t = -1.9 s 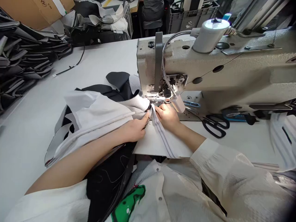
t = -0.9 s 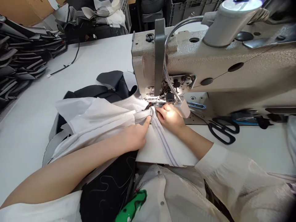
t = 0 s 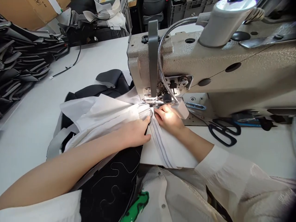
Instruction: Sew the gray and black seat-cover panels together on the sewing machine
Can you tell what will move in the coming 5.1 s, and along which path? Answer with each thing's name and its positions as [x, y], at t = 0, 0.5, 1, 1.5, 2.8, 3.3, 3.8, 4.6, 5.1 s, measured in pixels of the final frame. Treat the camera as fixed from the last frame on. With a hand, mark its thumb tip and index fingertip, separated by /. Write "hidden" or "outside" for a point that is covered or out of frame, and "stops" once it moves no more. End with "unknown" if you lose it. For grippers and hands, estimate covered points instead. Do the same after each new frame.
black seat cover with orange stripe and white lining: [106, 123] [105, 127] [109, 123] [109, 123] [107, 121] [110, 124] [113, 126] [114, 127] [114, 119]
long white striped fabric tape: [160, 145] [160, 148] [162, 146] [161, 148] [168, 149] [165, 148] [166, 148] [171, 149] [170, 148]
left hand: [149, 133]/[150, 117] [144, 129]/[150, 130] [151, 120]/[150, 121] [150, 123]/[153, 116] [146, 134]/[147, 124] unknown
right hand: [156, 113]/[154, 112] [154, 116]/[150, 114] [155, 113]/[153, 111] [155, 116]/[151, 113] [159, 123]/[152, 121] [155, 116]/[153, 114] [156, 115]/[150, 111] [156, 112]/[154, 114] [155, 115]/[150, 111]

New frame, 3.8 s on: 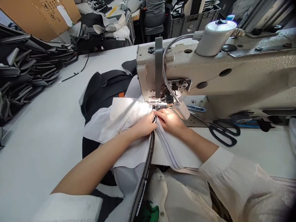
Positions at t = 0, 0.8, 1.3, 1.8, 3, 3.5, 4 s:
black seat cover with orange stripe and white lining: [118, 126] [119, 127] [119, 120] [121, 118] [95, 137] [96, 131] [90, 139]
long white striped fabric tape: [169, 148] [173, 149] [172, 148] [170, 149] [171, 167] stops
black-handled scissors: [216, 129] [216, 129] [216, 129] [216, 129] [213, 125] [211, 137] [151, 132]
left hand: [155, 124]/[161, 116] [152, 120]/[155, 116] [151, 117]/[153, 116] [151, 113]/[153, 115] [131, 140]/[130, 136] [136, 122]/[137, 123] [121, 111]/[122, 113]
right hand: [158, 117]/[153, 113] [158, 114]/[157, 116] [158, 116]/[153, 113] [158, 117]/[154, 112] [212, 130]/[207, 120] [212, 142]/[208, 131] [149, 130]/[145, 122]

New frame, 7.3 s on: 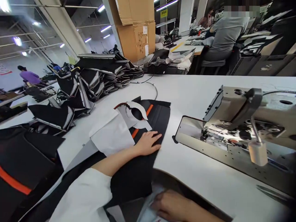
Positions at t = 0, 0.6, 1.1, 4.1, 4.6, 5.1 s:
black seat cover with orange stripe and white lining: [118, 145] [137, 140] [139, 138] [110, 153] [124, 135] [139, 137]
curved gray fabric panel: hidden hidden hidden [137, 158] [141, 161] [154, 176]
left hand: [160, 144]/[161, 134] [163, 166]/[167, 152] [161, 155]/[164, 143] [127, 132]/[127, 128] [157, 123]/[156, 115] [173, 143]/[173, 133]
right hand: [158, 216]/[153, 215] [164, 120]/[170, 113] [166, 123]/[176, 117] [156, 168]/[154, 165] [159, 178]/[153, 165] [174, 176]/[170, 167]

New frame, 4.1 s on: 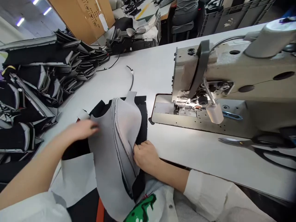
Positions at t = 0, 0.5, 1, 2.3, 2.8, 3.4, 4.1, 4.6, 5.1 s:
black seat cover with orange stripe and white lining: [83, 157] [94, 134] [109, 131] [124, 128] [127, 128] [131, 128] [131, 128] [131, 130] [133, 120]
curved gray fabric panel: [116, 151] [121, 152] [133, 162] [143, 162] [146, 168] [150, 166] [153, 167] [154, 172] [157, 161]
left hand: [98, 129]/[99, 125] [131, 109]/[130, 100] [149, 124]/[148, 114] [165, 123]/[166, 116] [175, 124]/[175, 120] [176, 122]/[177, 116] [174, 123]/[176, 115] [173, 124]/[174, 120] [173, 121]/[176, 114]
right hand: [136, 153]/[135, 150] [140, 161]/[132, 152] [152, 155]/[148, 147] [161, 159]/[156, 150] [163, 160]/[161, 158] [165, 159]/[162, 156] [167, 156]/[165, 155] [168, 158]/[165, 157] [170, 148]/[167, 148]

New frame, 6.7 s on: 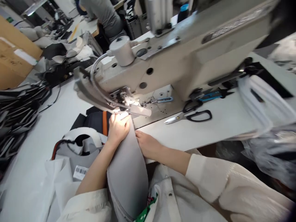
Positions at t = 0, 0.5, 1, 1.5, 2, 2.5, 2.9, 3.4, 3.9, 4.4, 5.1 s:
black seat cover with orange stripe and white lining: [83, 145] hidden hidden hidden [88, 137] [78, 150] [78, 150] [78, 150] [78, 150] [78, 150] [82, 146]
curved gray fabric panel: [128, 168] hidden hidden hidden [129, 171] [117, 167] [123, 157] [120, 157] [119, 166] [117, 170] [121, 166]
short white strip with black edge: hidden hidden hidden outside [181, 146] [152, 138] [155, 145] [147, 150] [139, 152] [141, 161] [143, 160]
right hand: [133, 142]/[131, 143] [214, 154]/[209, 152] outside outside [211, 167]/[213, 169] [158, 170]/[151, 161] [148, 130]/[138, 130] [142, 144]/[135, 129] [133, 147]/[129, 131] [134, 146]/[131, 132] [136, 147]/[133, 132]

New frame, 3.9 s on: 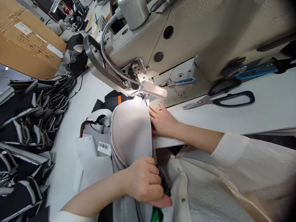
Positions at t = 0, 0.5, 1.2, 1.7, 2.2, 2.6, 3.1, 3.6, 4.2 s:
black seat cover with orange stripe and white lining: [99, 129] [99, 129] [102, 126] [103, 125] [103, 125] [103, 125] [103, 126] [101, 126] [101, 123]
curved gray fabric panel: [133, 145] [131, 147] [135, 146] [137, 146] [138, 146] [139, 146] [137, 141] [139, 145] [139, 144]
short white strip with black edge: [153, 137] [155, 146] [157, 144] [156, 149] [157, 151] [157, 149] [158, 149] hidden hidden
left hand: [174, 202]/[149, 191] [125, 128]/[129, 124] [142, 112]/[143, 104] [144, 111]/[142, 103] [142, 109]/[142, 102] [143, 109]/[143, 101] [142, 107]/[144, 101] [147, 116]/[145, 106] [145, 115]/[144, 106]
right hand: [147, 131]/[144, 116] [148, 131]/[146, 117] [150, 132]/[147, 117] [151, 144]/[147, 125] [151, 143]/[147, 125] [152, 138]/[153, 134] [153, 133]/[149, 132] [154, 150]/[152, 148] [152, 146]/[150, 145]

